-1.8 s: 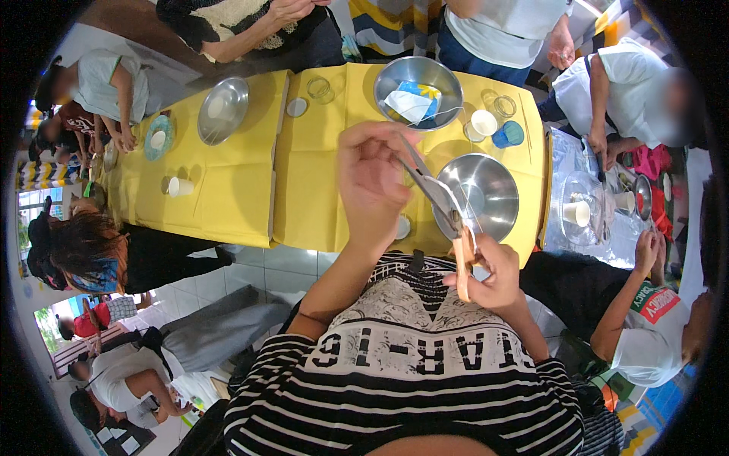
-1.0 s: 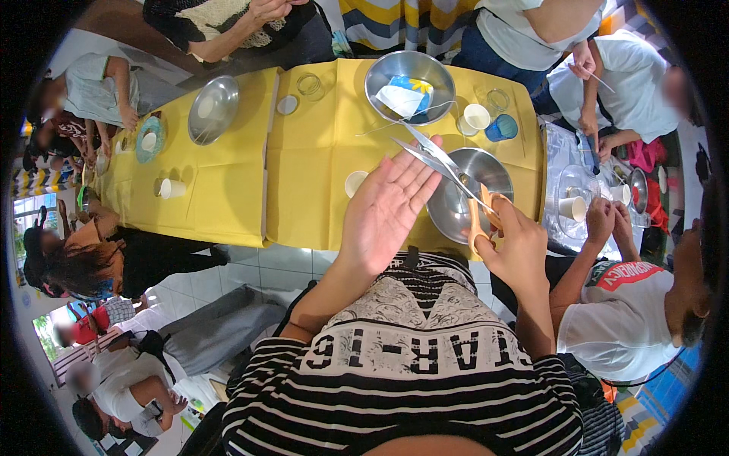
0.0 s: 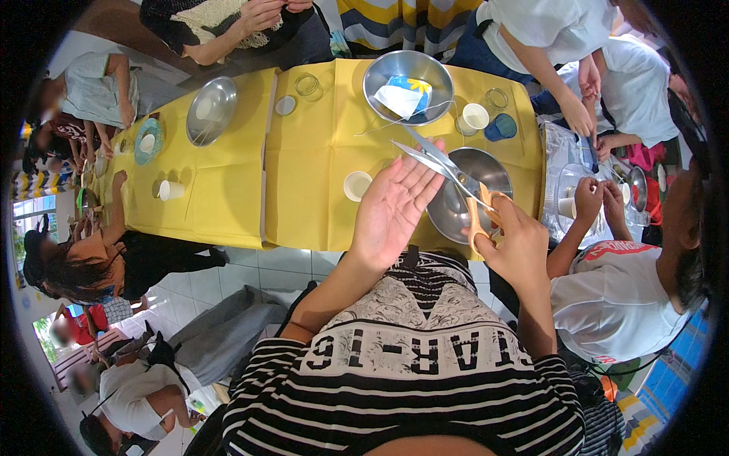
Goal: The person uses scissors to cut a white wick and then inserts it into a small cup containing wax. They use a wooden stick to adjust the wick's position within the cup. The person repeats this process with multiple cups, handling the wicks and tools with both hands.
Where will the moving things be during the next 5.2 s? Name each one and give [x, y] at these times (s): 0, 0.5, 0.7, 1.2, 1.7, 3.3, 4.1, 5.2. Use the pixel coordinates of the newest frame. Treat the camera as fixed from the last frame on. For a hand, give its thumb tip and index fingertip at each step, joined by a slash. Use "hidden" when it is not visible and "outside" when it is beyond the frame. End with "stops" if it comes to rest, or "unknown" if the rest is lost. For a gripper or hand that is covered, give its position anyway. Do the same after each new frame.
orange-handled scissors: [462, 182] [462, 182] [462, 182] [459, 182] [448, 217] [459, 247] [468, 217] [464, 175]
white wick with metal tab: [465, 189] [464, 189] [464, 189] [462, 188] [445, 224] [461, 267] [464, 227] [454, 182]
right hand: [475, 231]/[492, 199] [476, 230]/[492, 199] [475, 231]/[492, 199] [470, 232]/[490, 202] [455, 261]/[480, 230] [476, 244]/[495, 223] [481, 220]/[500, 203] [503, 201]/[506, 175]

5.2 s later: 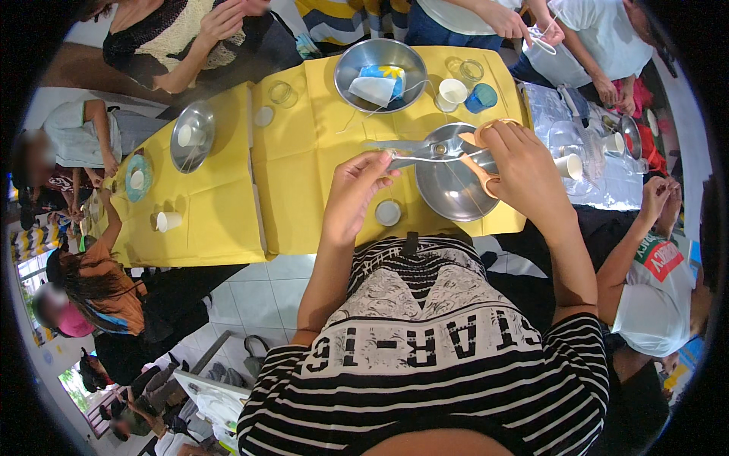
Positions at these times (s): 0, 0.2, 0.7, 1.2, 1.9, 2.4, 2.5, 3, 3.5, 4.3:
orange-handled scissors: [444, 149] [450, 146] [533, 118] [528, 124] [483, 154] [504, 139] [508, 139] [481, 134] [467, 130] [460, 130]
white wick with metal tab: [435, 158] [437, 158] [412, 226] [401, 201] [395, 168] [411, 196] [408, 195] [406, 174] [398, 161] [389, 189]
left hand: [382, 157]/[392, 157] [373, 149]/[389, 148] [365, 145]/[391, 151] [390, 159]/[411, 161] [382, 148]/[390, 132] [381, 145]/[400, 136] [380, 143]/[398, 132] [368, 134]/[381, 118] [364, 133]/[377, 117] [369, 137]/[382, 126]
right hand: [491, 169]/[487, 141] [489, 163]/[491, 138] [531, 147]/[548, 135] [506, 151]/[526, 140] [453, 192]/[470, 165] [509, 156]/[527, 144] [519, 152]/[535, 139] [506, 152]/[515, 135] [499, 157]/[504, 137] [496, 150]/[499, 131]

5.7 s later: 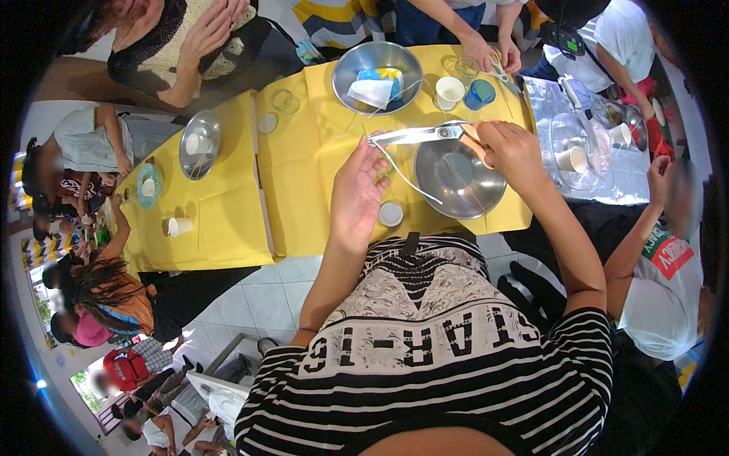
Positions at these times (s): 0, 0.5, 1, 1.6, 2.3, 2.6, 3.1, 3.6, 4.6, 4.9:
orange-handled scissors: [444, 133] [445, 138] [444, 141] [441, 144] [444, 147] [447, 145] [445, 147] [523, 129] [501, 141] [501, 145]
white wick with metal tab: [402, 176] [411, 177] [411, 173] [416, 169] [419, 171] [423, 170] [421, 174] [390, 157] [448, 199] [426, 188]
left hand: [361, 144]/[376, 137] [368, 149]/[379, 143] [361, 152]/[380, 147] [359, 151]/[386, 156] [363, 157]/[391, 160] [366, 156]/[391, 159] [389, 158]/[397, 156] [361, 149]/[368, 143] [443, 236]/[438, 207] [395, 218]/[390, 191]
right hand: [487, 148]/[485, 136] [481, 152]/[484, 141] [483, 159]/[484, 147] [466, 162]/[479, 148] [469, 162]/[480, 145] [477, 160]/[483, 144] [476, 161]/[482, 144] [535, 159]/[542, 146] [508, 162]/[514, 158] [513, 156]/[516, 158]

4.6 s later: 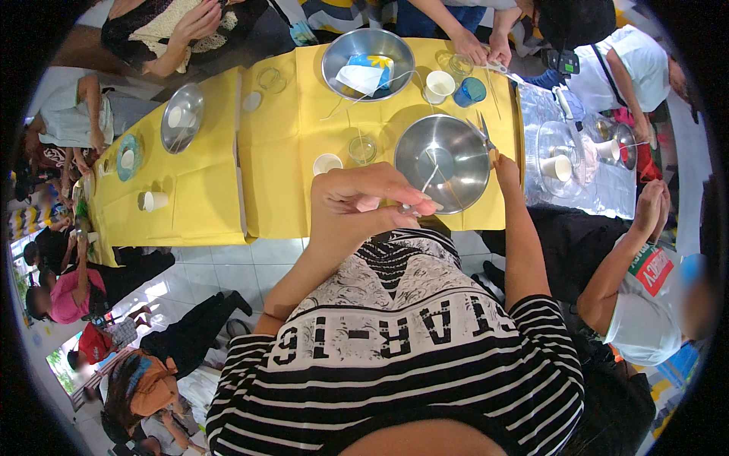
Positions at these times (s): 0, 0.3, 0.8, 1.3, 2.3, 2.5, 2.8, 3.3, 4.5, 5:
white wick with metal tab: [426, 186] [404, 172] [356, 137] [352, 119] [372, 114] [369, 107] [392, 97] [414, 122] [376, 108] [367, 129]
left hand: [417, 225]/[414, 194] [368, 201]/[364, 172] [279, 128]/[287, 102] [301, 118]/[312, 100] [374, 141]/[366, 114] [381, 134]/[370, 102] [390, 126]/[391, 109] [405, 147]/[414, 130] [381, 129]/[371, 107] [359, 170]/[357, 170]
right hand: [492, 162]/[498, 160] [498, 157]/[501, 160] [409, 162]/[408, 116] [402, 132]/[406, 122] [403, 92]/[402, 81] [404, 83]/[404, 73] [414, 77]/[412, 67] [430, 90]/[430, 81] [407, 90]/[409, 85] [388, 118]/[388, 117]

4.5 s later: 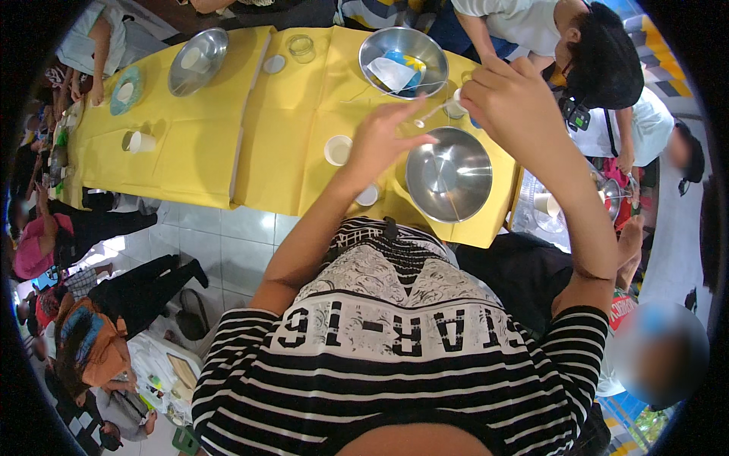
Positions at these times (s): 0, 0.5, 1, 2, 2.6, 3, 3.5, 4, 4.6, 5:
white wick with metal tab: [436, 109] [396, 125] [393, 129] [385, 138] stops
thin wooden stick: hidden hidden [377, 151] [338, 126] [358, 132] [383, 130] [384, 130] [382, 134] stops
left hand: [422, 129]/[418, 106] [372, 162]/[367, 162] [387, 170]/[383, 170] [352, 158]/[353, 157] [366, 164]/[365, 164] [394, 164]/[391, 166] [393, 163]/[390, 165] [392, 164]/[390, 165] [388, 160]/[388, 162] [383, 160]/[379, 162]
right hand: [471, 104]/[474, 99] [420, 120]/[420, 120] [418, 128]/[415, 126] [402, 143]/[399, 143] [400, 138]/[398, 139] [398, 141]/[397, 141] [398, 142]/[396, 138] [404, 141]/[404, 136] [397, 141]/[397, 138] [400, 137]/[401, 133]

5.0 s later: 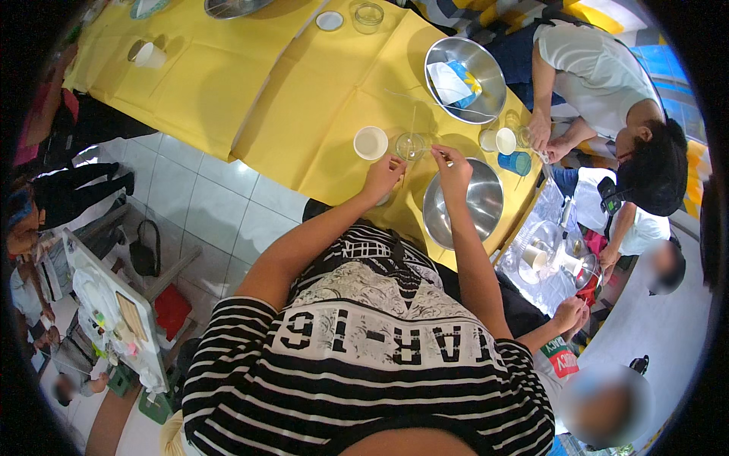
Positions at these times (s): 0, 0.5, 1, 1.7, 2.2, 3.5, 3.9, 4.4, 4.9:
white wick with metal tab: [423, 149] [443, 147] [461, 161] [454, 167] [452, 168] [457, 167] [460, 165] [454, 171] [442, 168]
thin wooden stick: [410, 139] [410, 140] [416, 113] [416, 113] [416, 113] hidden hidden hidden hidden
left hand: [405, 165]/[399, 164] [418, 181]/[403, 169] [446, 170]/[449, 154] [443, 173]/[446, 164] [442, 172]/[444, 165] [439, 177]/[447, 161] [440, 174]/[449, 158] [434, 169]/[443, 161] [429, 167]/[432, 158]
right hand: [434, 152]/[436, 147] [463, 155]/[467, 149] [469, 171]/[475, 162] [458, 173]/[460, 163] [455, 172]/[456, 164] [467, 176]/[471, 172] [471, 174]/[476, 169] [458, 180]/[464, 175] [448, 176]/[456, 175]

